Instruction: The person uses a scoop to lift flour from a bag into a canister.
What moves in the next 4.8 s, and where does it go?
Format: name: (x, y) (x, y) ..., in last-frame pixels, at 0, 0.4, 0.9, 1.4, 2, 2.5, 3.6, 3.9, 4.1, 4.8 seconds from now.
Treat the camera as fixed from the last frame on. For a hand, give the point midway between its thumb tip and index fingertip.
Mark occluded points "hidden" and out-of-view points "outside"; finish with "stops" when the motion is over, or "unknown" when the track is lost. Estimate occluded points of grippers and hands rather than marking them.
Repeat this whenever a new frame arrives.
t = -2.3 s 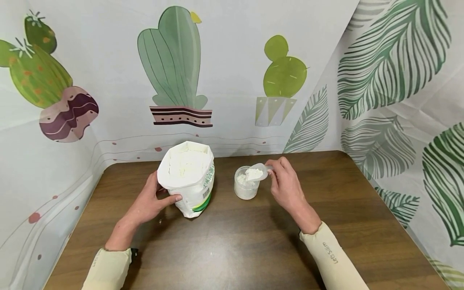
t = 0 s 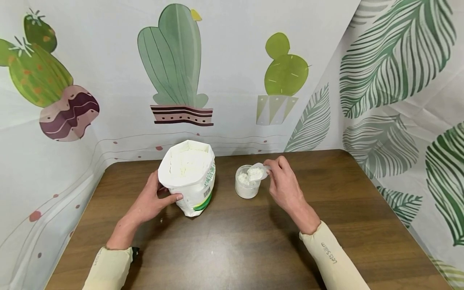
translucent plastic scoop: (260, 171) (260, 170) (259, 170) (260, 168) (259, 167) (255, 164) (238, 162) (234, 161) (232, 160) (223, 155)
right hand: (269, 168) (268, 167) (269, 167) (272, 164) (272, 162) (269, 161) (250, 158) (247, 157) (244, 155) (233, 151)

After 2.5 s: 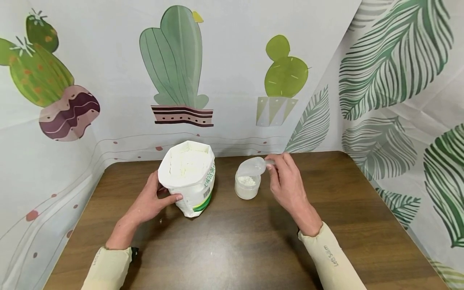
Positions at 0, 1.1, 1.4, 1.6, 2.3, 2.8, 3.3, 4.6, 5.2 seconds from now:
translucent plastic scoop: (255, 165) (238, 162) (235, 161) (233, 160) (223, 156) (219, 154) (214, 154) (204, 157) (201, 160)
right hand: (269, 162) (250, 159) (247, 158) (244, 156) (234, 151) (229, 149) (223, 149) (210, 149) (207, 152)

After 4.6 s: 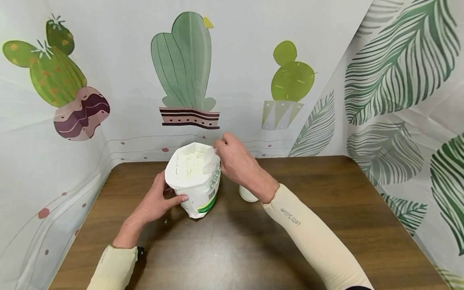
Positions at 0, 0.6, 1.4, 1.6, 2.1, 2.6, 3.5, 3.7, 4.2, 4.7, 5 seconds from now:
translucent plastic scoop: (211, 158) (208, 161) (205, 161) (204, 161) (202, 162) stops
right hand: (217, 151) (214, 153) (210, 156) (209, 157) (209, 160) (210, 161) (206, 164) stops

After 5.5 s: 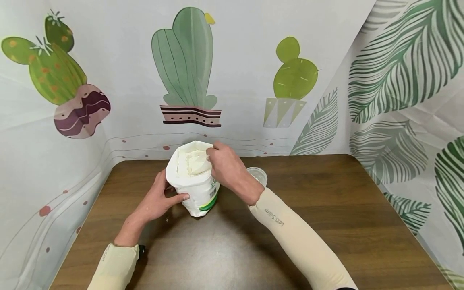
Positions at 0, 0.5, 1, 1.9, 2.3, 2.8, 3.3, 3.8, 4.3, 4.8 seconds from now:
translucent plastic scoop: (202, 161) (204, 161) (206, 161) (209, 161) (210, 160) (215, 159) (220, 159) (228, 160) (237, 161) (245, 161)
right hand: (211, 159) (213, 157) (216, 157) (220, 154) (222, 155) (227, 155) (233, 155) (242, 157) (252, 158) (260, 160)

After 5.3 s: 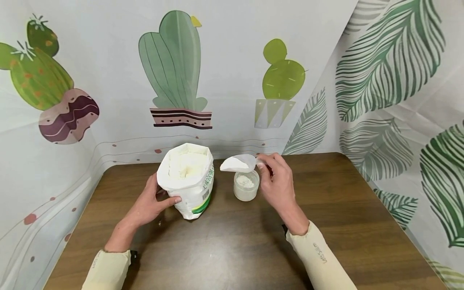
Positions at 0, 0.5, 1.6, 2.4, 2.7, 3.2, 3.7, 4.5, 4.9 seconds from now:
translucent plastic scoop: (244, 163) (253, 164) (268, 165) (265, 168) (262, 169) (260, 171) (258, 172) stops
right hand: (259, 161) (269, 162) (283, 162) (278, 165) (275, 166) (272, 167) (269, 168) stops

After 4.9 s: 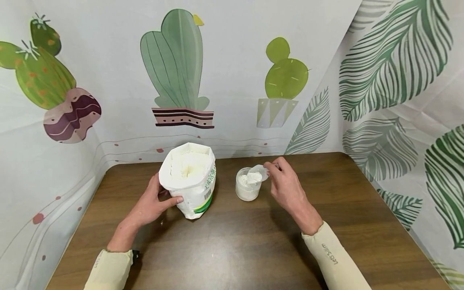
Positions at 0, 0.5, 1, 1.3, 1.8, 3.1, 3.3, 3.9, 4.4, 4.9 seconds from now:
translucent plastic scoop: (259, 172) (259, 173) (261, 173) (262, 172) (263, 171) (262, 169) (261, 169) (253, 169) (247, 169) (236, 167)
right hand: (269, 169) (270, 170) (271, 169) (272, 168) (273, 167) (274, 166) (274, 166) (266, 167) (260, 167) (249, 166)

